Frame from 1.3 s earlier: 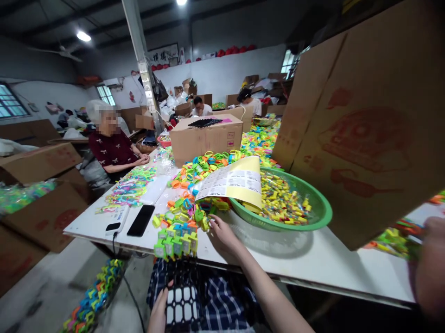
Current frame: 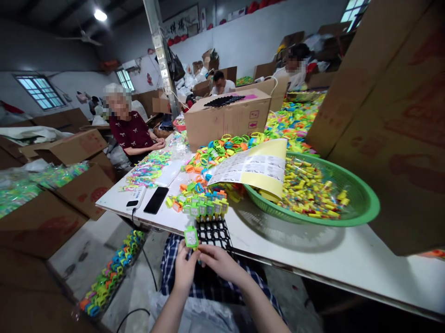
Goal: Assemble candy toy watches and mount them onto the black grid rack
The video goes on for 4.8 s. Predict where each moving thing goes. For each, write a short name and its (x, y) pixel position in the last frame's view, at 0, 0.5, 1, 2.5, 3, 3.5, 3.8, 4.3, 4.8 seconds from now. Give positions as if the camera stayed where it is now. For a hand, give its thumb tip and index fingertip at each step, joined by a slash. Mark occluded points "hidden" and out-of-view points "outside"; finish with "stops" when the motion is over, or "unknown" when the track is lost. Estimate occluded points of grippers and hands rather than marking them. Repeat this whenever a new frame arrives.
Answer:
black grid rack: (213, 233) (213, 241) (213, 242) (215, 245) (214, 244) (213, 243) stops
green toy watch: (191, 237) (188, 218) (194, 220) (199, 226) (197, 226) (195, 226) (194, 226) (192, 226) (194, 222)
left hand: (198, 248)/(197, 244) (194, 224)/(194, 221) (198, 226)/(199, 223) (200, 229)/(202, 232) (207, 233)/(205, 227) (202, 233)/(201, 226) (199, 232)/(200, 228) (199, 230)/(199, 227) (191, 272)/(194, 285)
right hand: (199, 254)/(192, 254) (232, 219)/(240, 227) (226, 221)/(225, 216) (225, 225)/(225, 218) unknown

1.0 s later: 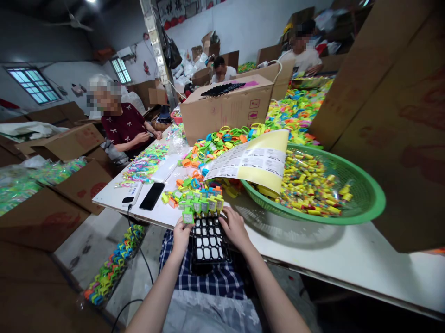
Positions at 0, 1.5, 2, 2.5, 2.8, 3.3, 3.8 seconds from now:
left hand: (193, 222)/(194, 220) (195, 225)/(198, 229) (203, 228)/(201, 222) (197, 229)/(197, 222) (194, 228)/(196, 224) (194, 226)/(195, 223) (184, 269)/(187, 282)

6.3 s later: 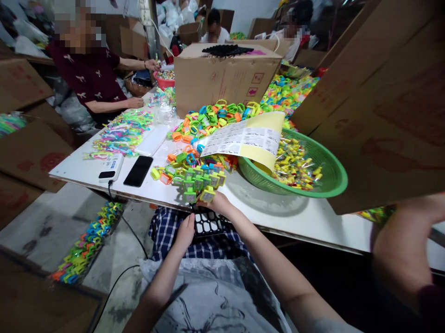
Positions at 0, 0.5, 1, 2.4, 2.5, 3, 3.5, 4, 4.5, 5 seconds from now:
yellow toy watch: (207, 195) (202, 196) (199, 194) (195, 195) (195, 196) (195, 195) (195, 196) (199, 194) stops
left hand: (194, 214)/(199, 218) (193, 202)/(193, 203) (192, 203)/(190, 198) (197, 200)/(195, 197) (196, 200)/(195, 196) (198, 201)/(195, 196) (197, 201)/(194, 197) (197, 205)/(192, 200) (181, 246)/(176, 250) (195, 227)/(194, 221)
right hand: (197, 204)/(197, 202) (199, 201)/(197, 200) (197, 203)/(194, 200) (220, 195)/(216, 196) (217, 197)/(213, 198) (202, 197)/(201, 200) (219, 194)/(215, 195) (252, 239)/(244, 239) (260, 268)/(260, 275) (279, 174)/(276, 170)

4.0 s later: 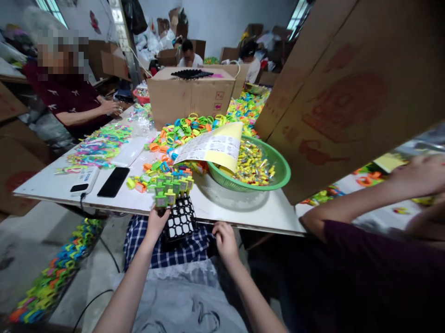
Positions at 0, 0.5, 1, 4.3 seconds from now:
black grid rack: (179, 218) (179, 218) (179, 219) (180, 203)
green toy watch: (161, 201) (160, 202) (162, 203) (164, 192)
yellow toy watch: (171, 198) (170, 199) (172, 200) (173, 189)
left hand: (169, 208)/(165, 204) (153, 249)/(147, 253) (167, 229)/(168, 225) (133, 187)/(128, 185)
right hand: (219, 234)/(213, 235) (223, 258)/(222, 265) (240, 175)/(238, 171) (191, 196)/(184, 194)

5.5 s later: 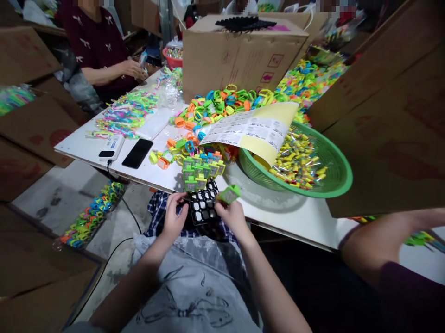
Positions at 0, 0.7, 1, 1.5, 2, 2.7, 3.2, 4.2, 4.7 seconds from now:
black grid rack: (203, 203) (204, 206) (203, 206) (203, 207) (200, 208) (202, 209) (208, 206) (198, 213) (181, 225)
green toy watch: (190, 185) (190, 186) (188, 188) (191, 189) (190, 186) (193, 189) (192, 188) (182, 190) (161, 203)
yellow toy watch: (201, 183) (202, 183) (199, 185) (202, 186) (202, 185) (205, 188) (204, 186) (194, 189) (173, 202)
green toy watch: (229, 194) (214, 183) (211, 183) (211, 185) (210, 184) (213, 188) (212, 185) (203, 188) (184, 202)
left hand: (186, 204)/(185, 194) (197, 192)/(195, 188) (194, 192)/(193, 190) (194, 192)/(194, 191) (189, 194)/(189, 190) (193, 195)/(193, 194) (194, 193)/(193, 192) (189, 214)/(190, 209) (168, 226)/(171, 217)
right hand: (215, 203)/(215, 204) (207, 194)/(206, 194) (203, 189)/(200, 188) (206, 191)/(201, 189) (205, 194)/(204, 192) (208, 196)/(205, 191) (247, 207)/(240, 196) (197, 198)/(197, 191) unknown

